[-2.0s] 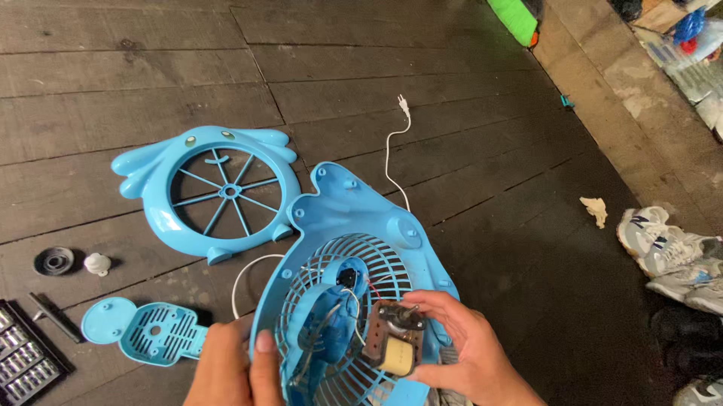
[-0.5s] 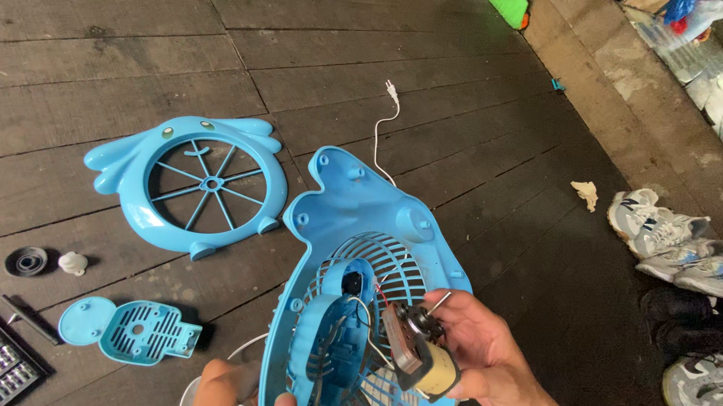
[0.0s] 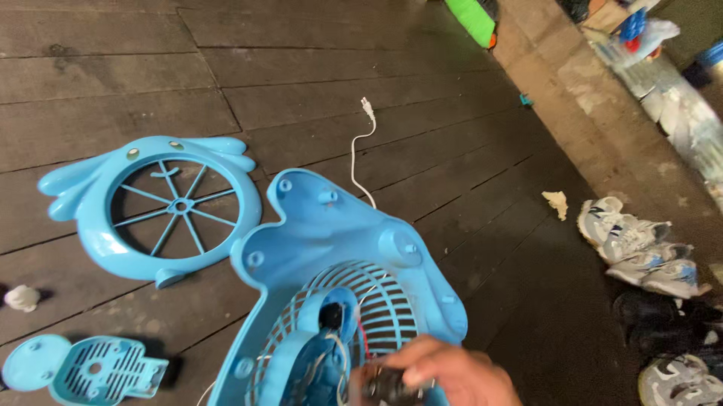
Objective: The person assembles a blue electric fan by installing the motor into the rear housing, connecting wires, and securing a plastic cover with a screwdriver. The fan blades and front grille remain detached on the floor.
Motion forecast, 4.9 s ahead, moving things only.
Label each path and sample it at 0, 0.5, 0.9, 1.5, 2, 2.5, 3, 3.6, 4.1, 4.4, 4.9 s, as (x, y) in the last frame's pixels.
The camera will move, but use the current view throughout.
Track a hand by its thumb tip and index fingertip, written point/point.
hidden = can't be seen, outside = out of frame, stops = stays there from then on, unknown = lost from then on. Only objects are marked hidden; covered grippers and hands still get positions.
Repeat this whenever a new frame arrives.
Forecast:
blue rear fan housing with grille: (332, 326) (319, 333) (310, 338) (306, 367) (311, 364) (304, 370) (301, 372) (297, 376) (298, 379) (296, 379) (309, 379)
small metal fan motor with yellow coil: (390, 386) (451, 388) (350, 339) (342, 323) (349, 328) (325, 357) (298, 381) (328, 354) (337, 362) (324, 387) (339, 371)
right hand: outside/(416, 372) (455, 402)/(445, 348) (364, 374)/(365, 310) (357, 341)/(354, 312) (369, 339)/(353, 319) (338, 377)/(335, 337) outside/(310, 355) (346, 370)/(331, 332) (348, 386)/(336, 331) outside/(337, 348) (347, 401)/(349, 334)

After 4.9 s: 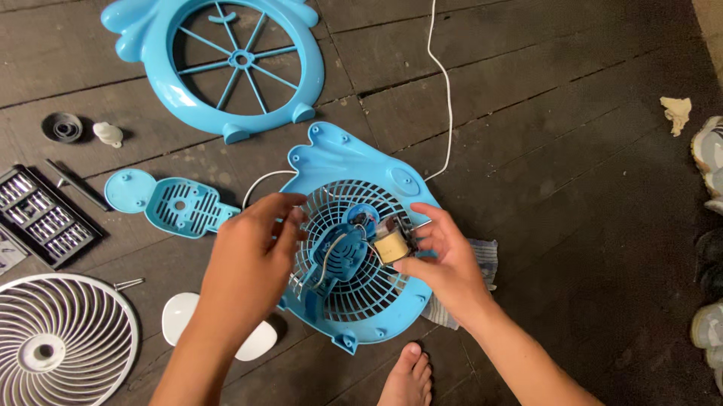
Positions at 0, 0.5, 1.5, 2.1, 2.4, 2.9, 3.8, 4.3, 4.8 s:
blue rear fan housing with grille: (361, 241) (350, 240) (342, 242) (345, 246) (348, 245) (343, 242) (344, 246) (343, 246) (340, 242)
small metal fan motor with yellow coil: (392, 240) (387, 237) (384, 235) (366, 256) (364, 259) (353, 254) (338, 259) stops
left hand: (300, 218)/(306, 209) (342, 242)/(358, 233) (338, 251)/(363, 230) (312, 269)/(312, 247) (329, 283)/(317, 254) (317, 266)/(311, 251) (306, 257)/(303, 251) (309, 264)/(304, 257) (306, 267)/(304, 251)
right hand: (397, 268)/(408, 209) (401, 257)/(391, 222) (398, 249)/(395, 212) (341, 283)/(362, 229) (338, 287)/(361, 239) (332, 282)/(357, 233) (328, 282)/(343, 234) (325, 278)/(340, 232) (329, 281)/(335, 233)

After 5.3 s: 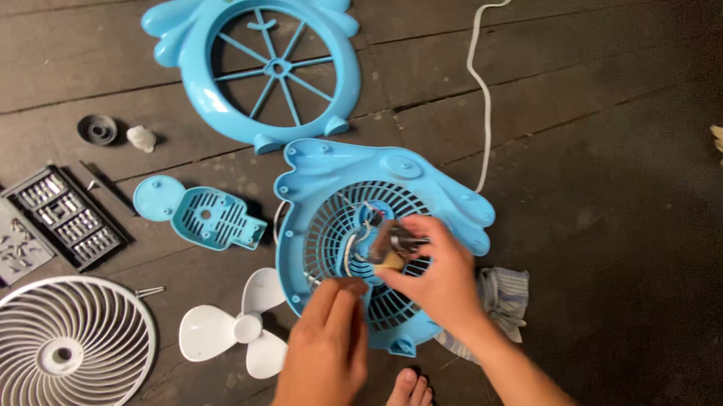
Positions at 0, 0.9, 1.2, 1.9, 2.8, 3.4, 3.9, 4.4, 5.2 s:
small metal fan motor with yellow coil: (392, 245) (378, 267) (379, 262) (386, 271) (361, 257) (366, 252) (376, 244) (373, 255) (370, 262)
left hand: (360, 310)/(365, 287) (361, 260)/(346, 231) (377, 293)/(363, 267) (359, 316)/(354, 278) (324, 267)/(330, 251) (328, 281)/(334, 263) (374, 317)/(351, 281) (382, 312)/(345, 281) (375, 314)/(341, 314)
right hand: (378, 270)/(401, 223) (386, 275)/(382, 242) (391, 266)/(385, 242) (385, 304)/(389, 244) (365, 282)/(363, 231) (359, 280)/(370, 232) (374, 271)/(387, 220) (368, 282)/(377, 232) (374, 287)/(377, 239)

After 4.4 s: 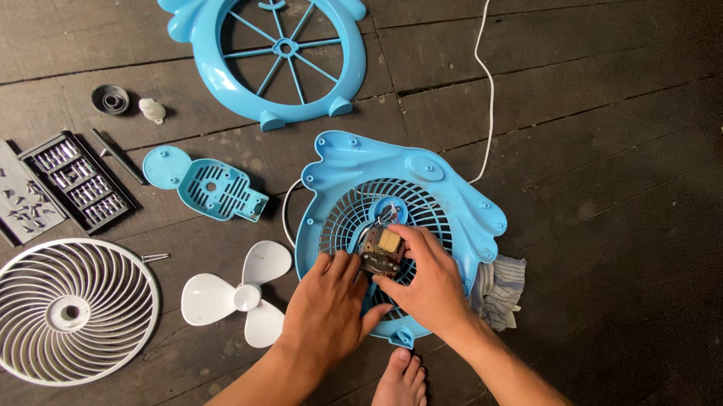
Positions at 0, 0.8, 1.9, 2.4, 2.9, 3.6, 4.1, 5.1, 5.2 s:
small metal fan motor with yellow coil: (383, 250) (380, 257) (379, 251) (389, 246) (381, 245) (407, 229) (426, 222) (454, 224) (451, 219)
left hand: (389, 308)/(353, 275) (383, 310)/(347, 308) (380, 344)/(363, 331) (380, 340)/(368, 329) (381, 340)/(369, 330) (384, 342)/(370, 332) (393, 296)/(382, 264) (369, 288)/(368, 274) (362, 282)/(357, 270)
right hand: (376, 277)/(389, 227) (382, 283)/(388, 234) (371, 277)/(388, 227) (377, 270)/(397, 223) (372, 269)/(388, 221) (411, 253)/(420, 208) (457, 216)/(426, 218) (454, 247)/(447, 203) (448, 246)/(451, 200)

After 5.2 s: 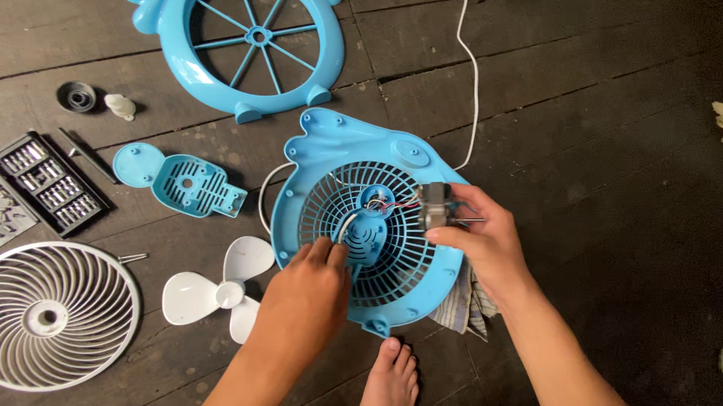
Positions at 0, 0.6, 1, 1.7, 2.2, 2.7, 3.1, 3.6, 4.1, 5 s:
small metal fan motor with yellow coil: (436, 209) (406, 231) (437, 204) (444, 198) (420, 221) (394, 227) (399, 221) (437, 204) (419, 220) (375, 210)
left hand: (348, 275)/(343, 263) (356, 218)/(362, 226) (350, 288)/(348, 272) (356, 297)/(349, 280) (358, 297)/(349, 282) (358, 299)/(348, 284) (358, 298)/(349, 287) (358, 297)/(348, 285) (359, 292)/(356, 269) (367, 203)/(373, 215)
right hand: (433, 235)/(437, 190) (401, 267)/(415, 208) (423, 234)/(449, 184) (426, 224)/(454, 178) (402, 243)/(430, 195) (379, 245)/(404, 200) (385, 239)/(410, 194) (418, 221)/(451, 179) (404, 240)/(425, 191) (410, 237)/(408, 164)

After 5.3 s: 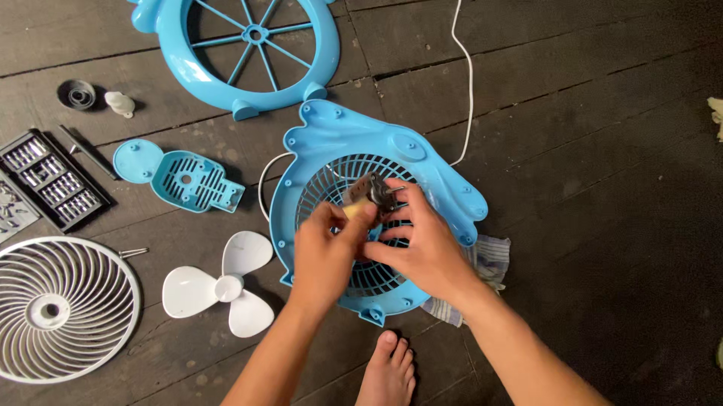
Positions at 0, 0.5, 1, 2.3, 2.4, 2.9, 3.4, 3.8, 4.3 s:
small metal fan motor with yellow coil: (368, 200) (382, 213) (364, 230) (363, 227) (362, 227) (363, 226) (361, 223) (360, 221) (365, 219)
left hand: (366, 206)/(353, 228) (338, 215)/(321, 206) (293, 205)/(289, 216) (285, 215)/(285, 218) (285, 214)/(285, 217) (285, 215)/(285, 223) (283, 213)/(286, 218) (283, 213)/(284, 218) (289, 208)/(286, 212)
right hand: (369, 250)/(386, 183) (372, 244)/(386, 191) (358, 255)/(373, 207) (362, 250)/(372, 202) (363, 251)/(370, 201) (363, 251)/(368, 202) (361, 247)/(368, 199) stops

